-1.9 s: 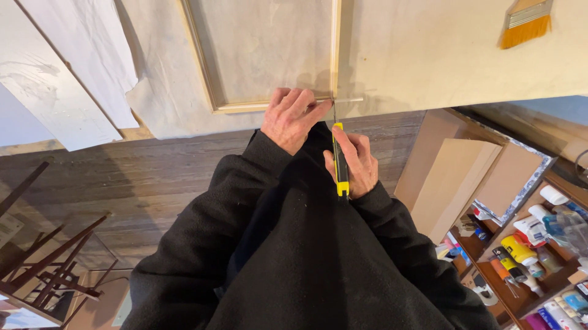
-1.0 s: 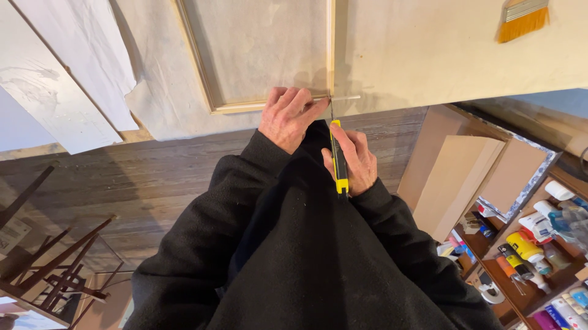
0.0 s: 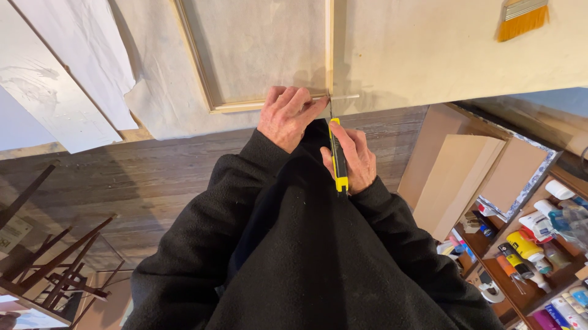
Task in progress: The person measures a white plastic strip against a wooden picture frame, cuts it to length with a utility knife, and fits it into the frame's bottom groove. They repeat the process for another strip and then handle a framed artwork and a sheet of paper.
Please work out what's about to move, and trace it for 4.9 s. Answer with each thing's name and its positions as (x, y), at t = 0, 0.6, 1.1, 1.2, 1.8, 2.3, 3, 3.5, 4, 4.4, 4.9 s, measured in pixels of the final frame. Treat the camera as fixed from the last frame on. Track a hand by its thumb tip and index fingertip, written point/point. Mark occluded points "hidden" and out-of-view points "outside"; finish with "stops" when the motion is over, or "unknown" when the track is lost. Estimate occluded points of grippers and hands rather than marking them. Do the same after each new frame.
yellow and black utility knife: (338, 154) (338, 154) (378, 168) (395, 180) (454, 186) (407, 138) (402, 136) stops
long white plastic strip: (288, 101) (288, 101) (290, 105) (291, 108) (348, 113) (359, 109) stops
left hand: (313, 99)/(328, 99) (313, 99)/(330, 98) (314, 100)/(315, 107) (316, 100)/(313, 110) (369, 108)/(376, 109) (382, 111)/(391, 106) stops
right hand: (323, 148)/(332, 122) (322, 147)/(332, 122) (366, 165)/(377, 140) (381, 173)/(396, 152) (444, 228)/(465, 180) (398, 160)/(410, 138) (394, 157)/(404, 135) stops

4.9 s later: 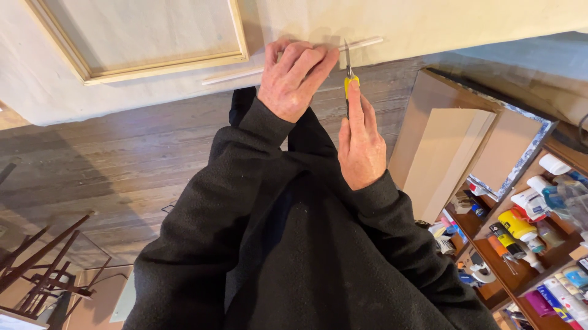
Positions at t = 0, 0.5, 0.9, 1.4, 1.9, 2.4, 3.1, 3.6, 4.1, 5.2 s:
yellow and black utility knife: (351, 93) (349, 89) (349, 85) (349, 82) (350, 82) (349, 82) (379, 90) (365, 42) (186, 172) (98, 204)
long white plastic strip: (292, 60) (292, 60) (293, 59) (292, 59) (290, 60) (282, 61) (278, 60) (262, 78) (139, 213) (33, 284)
short white plastic offcut: hidden hidden hidden hidden (368, 40) (368, 40) (368, 40) (266, 124) (171, 202) hidden
left hand: (327, 65)/(336, 48) (325, 65)/(336, 50) (326, 64)/(338, 48) (324, 63)/(339, 47) (324, 63)/(338, 48) (322, 63)/(336, 49) (319, 61)/(333, 49) (310, 71)/(322, 61) (129, 198)/(119, 192) (41, 278)/(32, 277)
right hand: (346, 124)/(354, 86) (346, 122)/(357, 86) (350, 118)/(357, 82) (350, 118)/(356, 80) (348, 118)/(355, 80) (346, 117)/(352, 80) (366, 106)/(389, 76) (355, 60)/(372, 41) (184, 194)/(183, 182) (94, 212)/(101, 205)

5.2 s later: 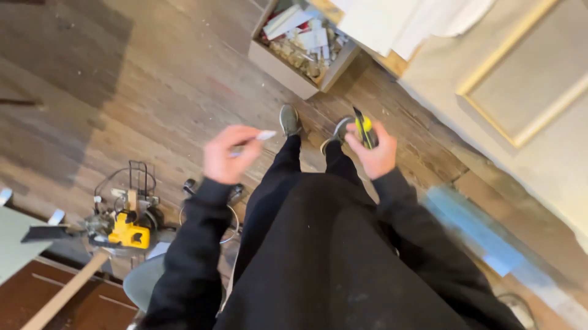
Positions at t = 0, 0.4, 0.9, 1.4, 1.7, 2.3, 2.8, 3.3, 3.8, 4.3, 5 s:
yellow and black utility knife: (365, 129) (469, 192) (547, 159) (548, 151) (518, 147) (405, 80) (402, 78) (401, 80) (402, 77) (397, 77) (461, 156)
long white plastic strip: (253, 140) (393, 167) (486, 127) (491, 124) (497, 126) stops
small piece of double-sided tape: hidden hidden hidden hidden hidden hidden hidden hidden (401, 46) (397, 44) (477, 122)
left hand: (261, 141)/(262, 135) (424, 179)/(431, 176) (479, 128)/(487, 126) (479, 122)/(489, 116) (465, 120)/(480, 108) (375, 72)/(403, 50) (379, 76)/(402, 48) (376, 75)/(402, 47) (378, 77)/(401, 43) (379, 74)/(401, 43) (441, 123)/(468, 111)
right hand: (344, 130)/(359, 130) (437, 184)/(450, 189) (521, 153)/(525, 158) (522, 147)/(531, 152) (505, 147)/(515, 143) (396, 82)/(418, 56) (393, 82)/(411, 55) (394, 84)/(408, 54) (393, 83)/(408, 56) (390, 86)/(403, 57) (456, 150)/(481, 137)

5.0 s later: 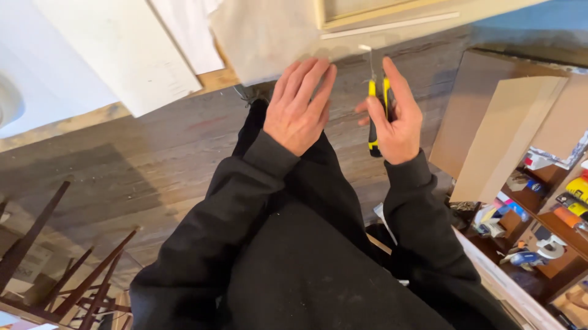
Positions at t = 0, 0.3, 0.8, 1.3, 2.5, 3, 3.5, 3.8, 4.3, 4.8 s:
yellow and black utility knife: (378, 105) (394, 79) (394, 68) (394, 66) (393, 64) (392, 65) (391, 64) (392, 63) (409, 64) (362, 95)
small piece of double-sided tape: (365, 48) (373, 27) (369, 21) (365, 20) (366, 17) (366, 18) (366, 18) (366, 18) hidden hidden
left hand: (322, 93)/(331, 63) (348, 78)/(362, 40) (347, 70)/(359, 28) (350, 73)/(360, 27) (355, 77)/(361, 26) (357, 75)/(360, 24) (354, 73)/(360, 23) (350, 71)/(360, 22) (342, 59)/(362, 18) (317, 95)/(326, 62)
right hand: (368, 101)/(384, 63) (380, 81)/(396, 40) (381, 73)/(393, 30) (381, 72)/(392, 29) (381, 69)/(393, 28) (380, 69)/(392, 27) (379, 69)/(391, 28) (380, 70)/(392, 28) (395, 70)/(412, 27) (352, 97)/(364, 61)

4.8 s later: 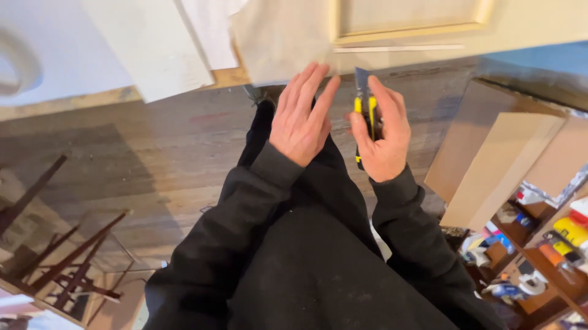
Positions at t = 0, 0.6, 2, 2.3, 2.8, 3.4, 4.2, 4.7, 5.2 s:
yellow and black utility knife: (366, 114) (213, 108) (216, 102) (212, 103) (214, 107) (479, 100) (506, 60) (506, 58) (509, 56)
small piece of double-sided tape: hidden hidden hidden (190, 72) (186, 80) (461, 45) (470, 22) (461, 26) (460, 24)
left hand: (322, 107)/(334, 77) (218, 120)/(197, 79) (221, 116)/(188, 73) (218, 119)/(185, 77) (215, 122)/(186, 85) (405, 103)/(428, 68) (426, 76)/(458, 30) stops
right hand: (355, 115)/(371, 81) (219, 115)/(203, 80) (224, 110)/(201, 77) (222, 114)/(198, 81) (221, 113)/(209, 82) (464, 90)/(482, 56) (482, 63)/(499, 28) stops

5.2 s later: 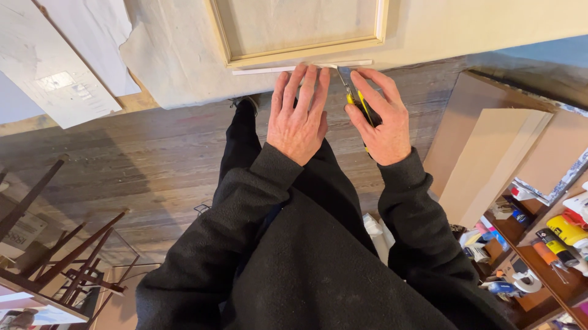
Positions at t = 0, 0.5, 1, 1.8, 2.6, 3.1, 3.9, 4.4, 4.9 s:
yellow and black utility knife: (359, 104) (360, 103) (361, 103) (358, 101) (442, 62) (454, 46) (479, 12) stops
left hand: (319, 108)/(328, 69) (320, 108)/(327, 70) (321, 108)/(328, 66) (319, 101)/(327, 65) (312, 94)/(333, 63) (316, 109)/(322, 77) (311, 113)/(312, 88) (315, 116)/(318, 85) (327, 112)/(328, 81)
right hand: (347, 102)/(353, 72) (348, 102)/(353, 71) (348, 101)/(352, 71) (348, 101)/(352, 70) (423, 65)/(449, 22) unknown

